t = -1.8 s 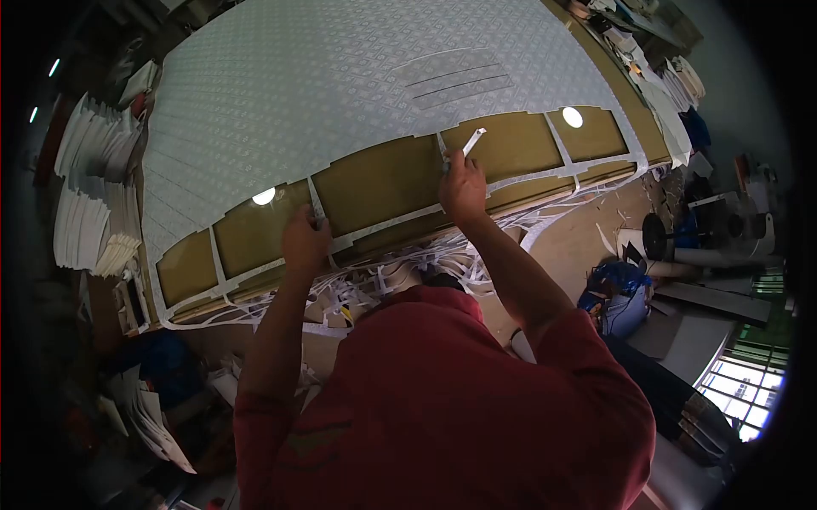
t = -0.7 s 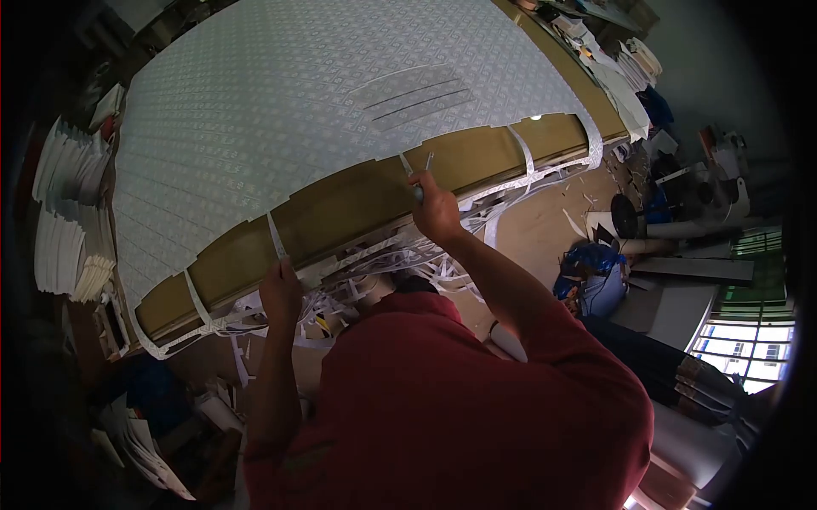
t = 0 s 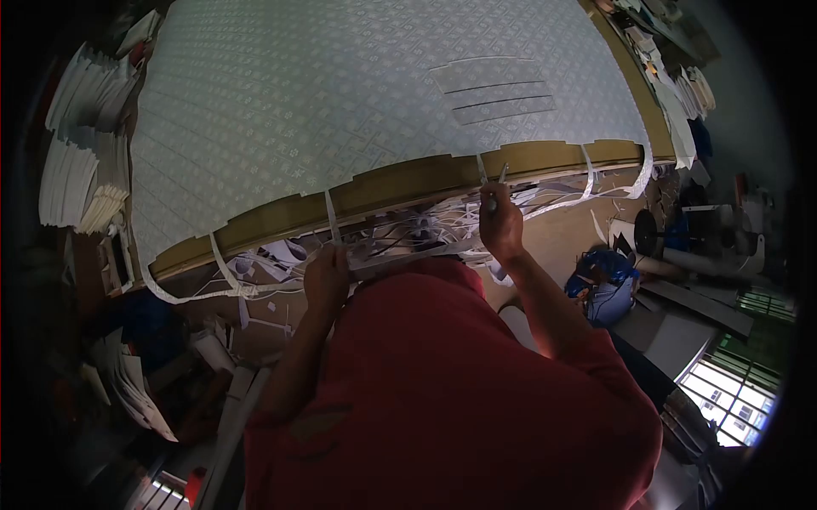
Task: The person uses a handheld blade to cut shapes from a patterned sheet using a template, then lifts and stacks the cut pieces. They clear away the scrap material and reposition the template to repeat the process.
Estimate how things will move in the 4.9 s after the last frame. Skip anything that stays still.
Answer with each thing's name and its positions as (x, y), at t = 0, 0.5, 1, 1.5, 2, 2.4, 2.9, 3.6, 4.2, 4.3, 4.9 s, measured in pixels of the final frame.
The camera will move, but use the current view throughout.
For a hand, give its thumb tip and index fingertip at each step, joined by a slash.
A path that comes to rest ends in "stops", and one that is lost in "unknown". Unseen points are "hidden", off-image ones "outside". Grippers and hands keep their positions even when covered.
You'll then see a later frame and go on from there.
gray-handled craft knife: (497, 190) (492, 190) (499, 193) (501, 191) (493, 192) (493, 192) (488, 202) (488, 205) (479, 236) (484, 235) (508, 82)
large white patterned sheet: (377, 70) (342, 86) (336, 77) (341, 82) (343, 94) (374, 85) (378, 84) (369, 92) stops
left hand: (344, 248)/(339, 259) (346, 247)/(341, 257) (347, 248)/(342, 259) (350, 250)/(344, 261) (348, 252)/(343, 262) (352, 249)/(345, 260) (347, 255)/(339, 243) (341, 240)/(337, 220) (352, 271)/(352, 256) (356, 276)/(356, 261) (324, 264)/(322, 254)
right hand: (486, 197)/(486, 189) (481, 191)/(481, 186) (487, 193)/(487, 187) (491, 195)/(489, 190) (486, 196)/(481, 190) (483, 202)/(481, 193) (482, 213)/(479, 203) (477, 215)/(477, 204) (469, 246)/(467, 236) (470, 243)/(470, 232) (486, 98)/(497, 81)

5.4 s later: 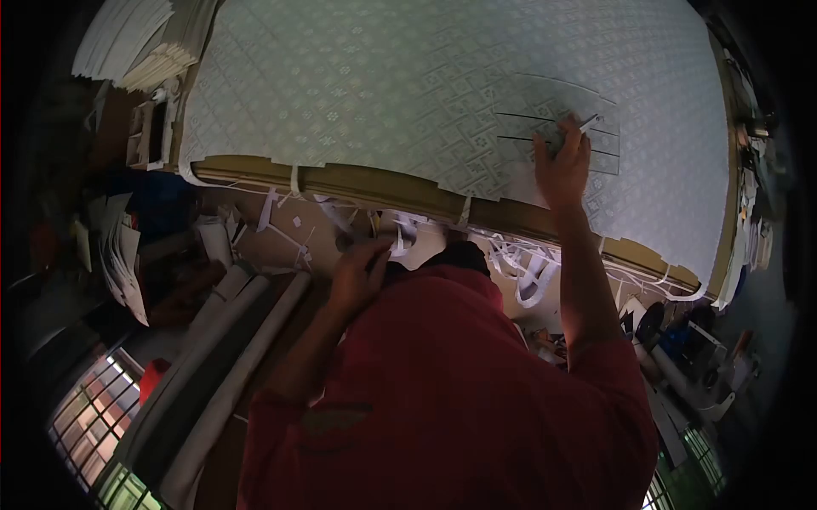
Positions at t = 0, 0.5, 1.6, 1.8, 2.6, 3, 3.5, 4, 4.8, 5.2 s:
gray-handled craft knife: (577, 130) (415, 110) (267, 115) (291, 123) (300, 124) (298, 126) hidden hidden (296, 129) (298, 129)
clear template with black lines: (558, 121) (388, 111) (217, 119) (222, 115) (230, 113) stops
left hand: (384, 255)/(386, 243) (251, 242)/(252, 232) (203, 159)/(194, 129) (203, 155)/(194, 127) stops
right hand: (537, 136)/(561, 121) (382, 121)/(410, 103) (252, 138)/(257, 116) (275, 143)/(280, 121) (281, 154)/(286, 130) (279, 150)/(284, 129) unknown

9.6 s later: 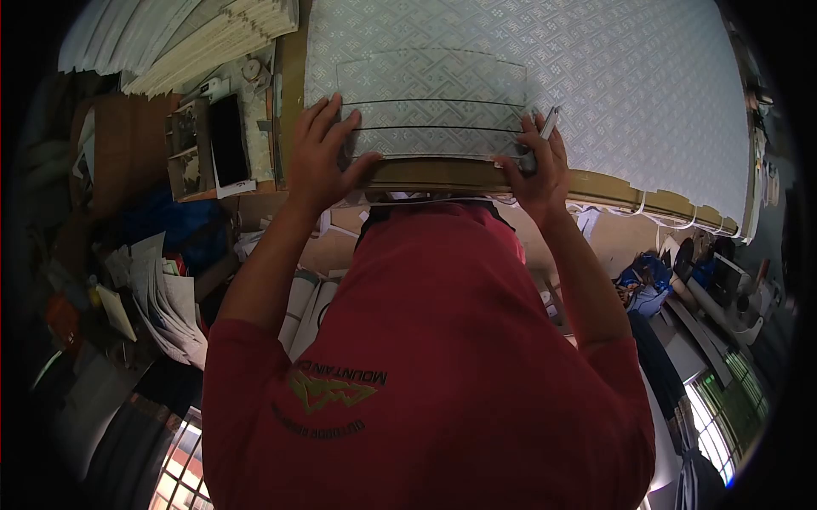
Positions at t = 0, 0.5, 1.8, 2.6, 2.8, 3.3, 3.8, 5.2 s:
gray-handled craft knife: (543, 135) (543, 134) (543, 134) (570, 169) (564, 164) (560, 162) (550, 163) (547, 181)
left hand: (376, 155)/(356, 115) (375, 155)/(357, 116) (406, 118)/(486, 126) (388, 128)/(490, 135) (388, 124)/(490, 134) (389, 122)/(491, 135) (405, 113)/(490, 132) (380, 121)/(490, 136)
right hand: (499, 156)/(522, 139) (501, 156)/(522, 139) (502, 156)/(525, 137) (560, 175)/(561, 161) (555, 167)/(555, 159) (552, 166)/(552, 160) (539, 168)/(539, 164) (543, 172)/(548, 172)

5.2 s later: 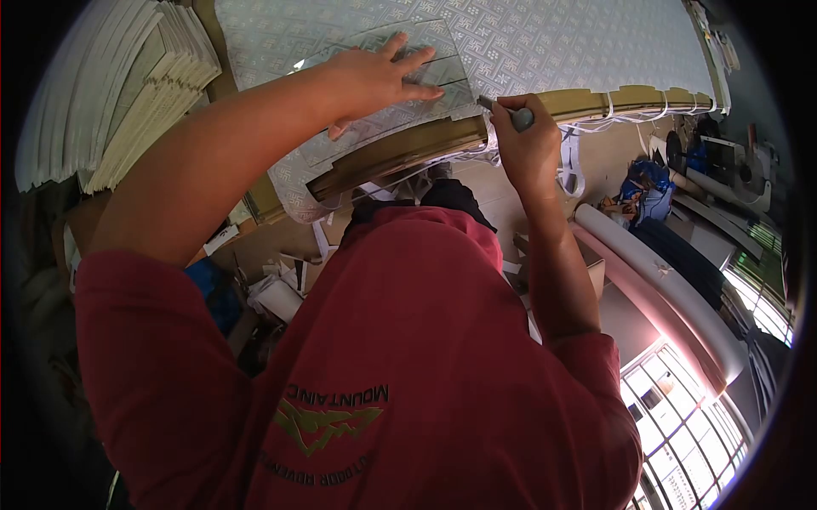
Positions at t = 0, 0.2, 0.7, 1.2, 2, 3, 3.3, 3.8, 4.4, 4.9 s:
gray-handled craft knife: (506, 112) (503, 108) (484, 68) (472, 32) (453, 3) (441, 23) (435, 33) (445, 14) (305, 38) (293, 32)
left hand: (326, 121)/(435, 94) (327, 121)/(436, 94) (331, 121)/(433, 94) (333, 115)/(432, 93) (377, 83)/(435, 89) (396, 95)/(436, 94) (408, 103)/(436, 96) (403, 99)/(432, 94) (424, 99)/(430, 69) (425, 93)/(437, 68)
right hand: (498, 105)/(503, 104) (495, 104)/(500, 102) (471, 65)/(483, 65) (461, 35)/(466, 31) (452, 9)/(451, 6) (432, 22)/(439, 19) (426, 30)/(434, 26) (439, 19)/(438, 12) (311, 41)/(305, 36) (297, 37)/(290, 36)

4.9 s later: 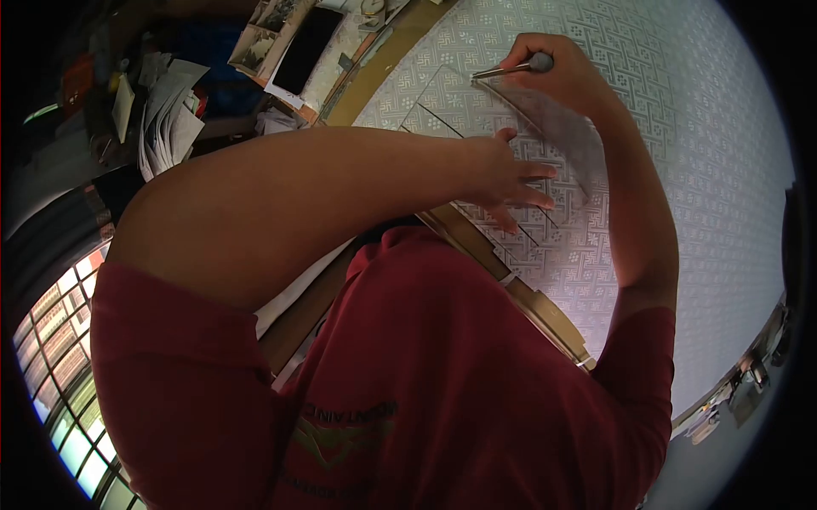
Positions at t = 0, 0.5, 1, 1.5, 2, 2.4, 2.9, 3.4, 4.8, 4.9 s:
gray-handled craft knife: (514, 69) (492, 49) (511, 70) (485, 70) (474, 48) (442, 36) (378, 125) (579, 141) (548, 260) (548, 241)
left hand: (506, 225)/(538, 219) (486, 214)/(509, 233) (492, 234)/(539, 216) (508, 232)/(549, 207) (498, 226)/(521, 233) (481, 213)/(515, 235) (507, 232)/(546, 206) (505, 228)/(542, 213) (428, 150)/(435, 112) (429, 142)/(436, 107)
right hand: (510, 76)/(508, 66) (494, 60)/(488, 53) (501, 78)/(503, 69) (472, 73)/(478, 64) (466, 55)/(469, 46) (452, 56)/(442, 44) (386, 149)/(380, 140) (562, 144)/(560, 132) (525, 253)/(538, 250) (521, 245)/(535, 238)

